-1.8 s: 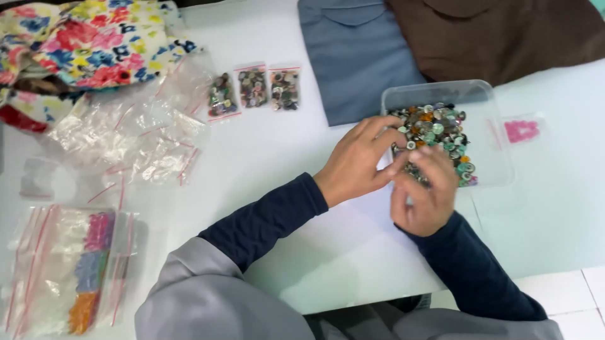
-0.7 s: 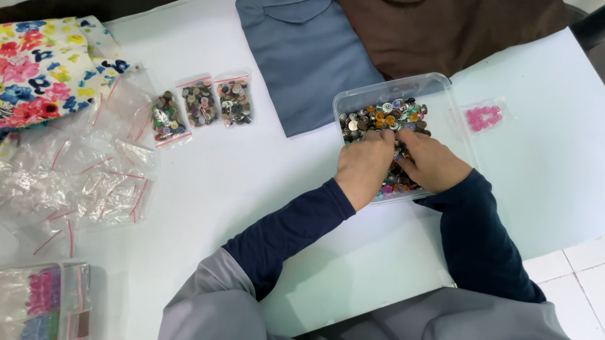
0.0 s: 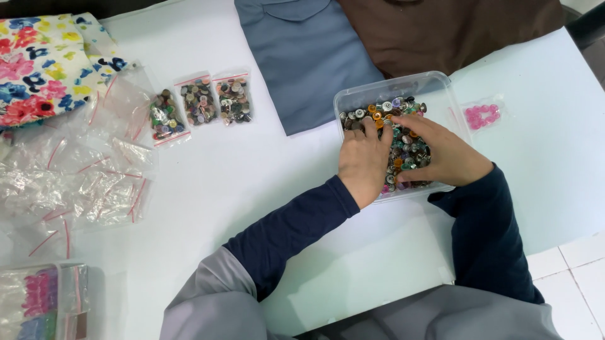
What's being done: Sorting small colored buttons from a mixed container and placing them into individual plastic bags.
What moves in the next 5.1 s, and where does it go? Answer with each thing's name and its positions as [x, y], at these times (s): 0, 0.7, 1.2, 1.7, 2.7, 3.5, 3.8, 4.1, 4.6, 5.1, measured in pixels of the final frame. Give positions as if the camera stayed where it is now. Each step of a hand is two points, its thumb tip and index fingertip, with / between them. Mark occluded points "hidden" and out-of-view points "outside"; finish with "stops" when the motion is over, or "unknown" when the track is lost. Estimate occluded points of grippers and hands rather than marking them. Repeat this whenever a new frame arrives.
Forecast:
left hand: [382, 166]/[386, 127] [374, 147]/[384, 131] [377, 162]/[374, 155] [372, 155]/[377, 146] [378, 156]/[385, 146] [388, 162]/[382, 142] [375, 155]/[378, 156] [379, 155]/[380, 152] [381, 162]/[389, 135] [375, 156]/[379, 143]
right hand: [394, 182]/[393, 120] [411, 140]/[404, 112] [396, 173]/[394, 124] [397, 160]/[397, 127] [393, 180]/[386, 135] [422, 125]/[405, 112] [402, 157]/[397, 124] [412, 137]/[401, 122] [417, 127]/[399, 116] [407, 127]/[397, 101]

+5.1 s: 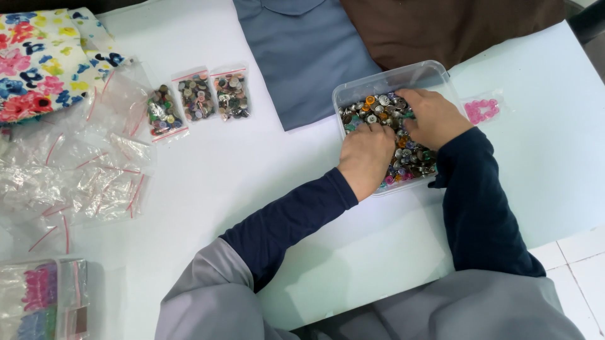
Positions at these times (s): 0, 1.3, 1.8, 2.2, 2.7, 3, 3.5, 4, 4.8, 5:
teal button: hidden hidden hidden hidden hidden hidden hidden hidden [306, 120] [272, 153]
left hand: [374, 149]/[378, 136] [377, 137]/[382, 125] [377, 124]/[385, 110] [383, 159]/[380, 143] [373, 132]/[378, 125] [377, 136]/[381, 139] [386, 148]/[387, 139] [390, 158]/[386, 150] [316, 127]/[306, 127] [272, 161]/[268, 152]
right hand: [406, 120]/[397, 93] [392, 146]/[399, 114] [402, 114]/[400, 107] [398, 159]/[399, 123] [407, 111]/[401, 108] [401, 120]/[402, 109] [405, 116]/[402, 114] [401, 123]/[398, 116] [378, 128]/[379, 114] [321, 166]/[312, 159]

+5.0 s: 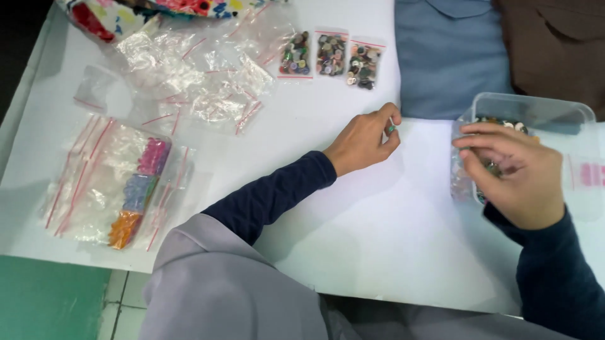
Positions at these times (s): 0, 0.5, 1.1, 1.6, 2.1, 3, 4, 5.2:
teal button: [390, 128] [361, 148] [360, 152] [357, 151] stops
teal button: hidden hidden hidden hidden hidden hidden [522, 147] [340, 150]
left hand: [391, 135]/[393, 125] [364, 150]/[362, 145] [360, 155]/[362, 148] [378, 154]/[380, 133] [486, 161]/[504, 164] [475, 163]/[481, 159] [502, 162]/[499, 162] [321, 151]/[321, 141]
right hand: [463, 152]/[458, 143] [378, 161]/[387, 155] [384, 154]/[398, 149] [382, 183]/[390, 171] [515, 179]/[523, 155] [487, 178]/[495, 170] [518, 148]/[528, 140] [339, 156]/[339, 140]

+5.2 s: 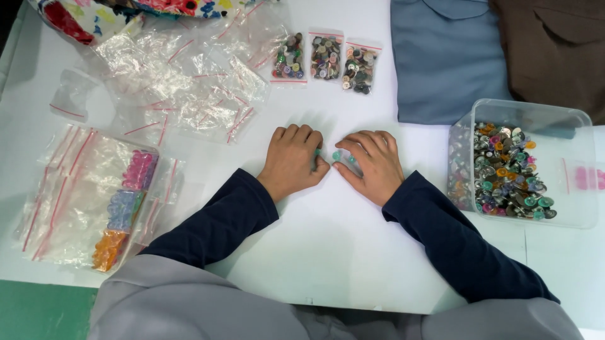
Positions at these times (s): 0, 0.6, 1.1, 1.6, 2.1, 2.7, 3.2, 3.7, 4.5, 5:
teal button: [352, 159] [352, 159] [363, 153] stops
teal button: [318, 153] hidden hidden [316, 157] hidden hidden [308, 144] stops
left hand: [318, 158]/[318, 147] [335, 159]/[336, 149] [338, 157]/[341, 147] [319, 159]/[324, 146] [322, 140]/[318, 132] [334, 138]/[316, 132] [518, 174]/[523, 144] [472, 193]/[479, 169] [485, 183]/[494, 168] [491, 154]/[512, 143]
right hand: [336, 163]/[337, 147] [357, 163]/[358, 146] [362, 158]/[364, 149] [380, 165]/[388, 153] [387, 158]/[392, 152] [385, 159]/[394, 146] [554, 132]/[567, 134] [501, 174]/[500, 147] [506, 171]/[514, 156] [522, 170]/[524, 147]

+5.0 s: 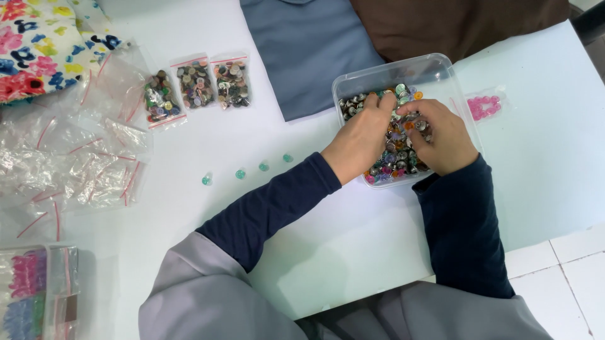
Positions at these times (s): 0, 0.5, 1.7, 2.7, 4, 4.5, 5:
teal button: hidden hidden hidden hidden hidden [320, 166] [268, 188]
teal button: hidden hidden hidden hidden hidden [333, 174] [293, 179]
left hand: [375, 125]/[387, 109] [369, 132]/[372, 137] [384, 132]/[377, 142] [360, 141]/[359, 154] [383, 142]/[377, 140] [319, 172]/[317, 161] [265, 194]/[263, 184]
right hand: [412, 129]/[402, 108] [416, 117]/[405, 111] [407, 131]/[401, 123] [416, 139]/[409, 124] [415, 127]/[417, 122] [326, 177]/[325, 168] [290, 181]/[293, 175]

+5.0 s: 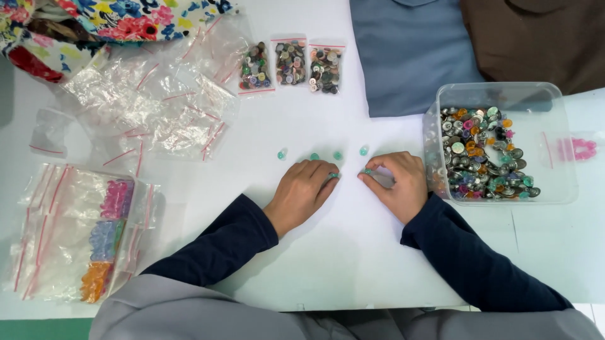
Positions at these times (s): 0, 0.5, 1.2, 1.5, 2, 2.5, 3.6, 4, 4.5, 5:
left hand: [336, 179]/[337, 169] [335, 173]/[336, 169] [338, 182]/[337, 171] [338, 183]/[338, 174] [420, 156]/[426, 143] [450, 175]/[451, 165] [463, 151]/[474, 130] [453, 154]/[446, 159] [472, 146]/[480, 128] [373, 134]/[358, 139]
right hand: [363, 173]/[369, 167] [367, 173]/[369, 165] [370, 170]/[372, 154] [369, 172]/[367, 155] [446, 175]/[447, 163] [460, 199]/[467, 143] [485, 147]/[493, 131] [455, 180]/[460, 174] [474, 157]/[478, 148] [481, 138]/[475, 127]

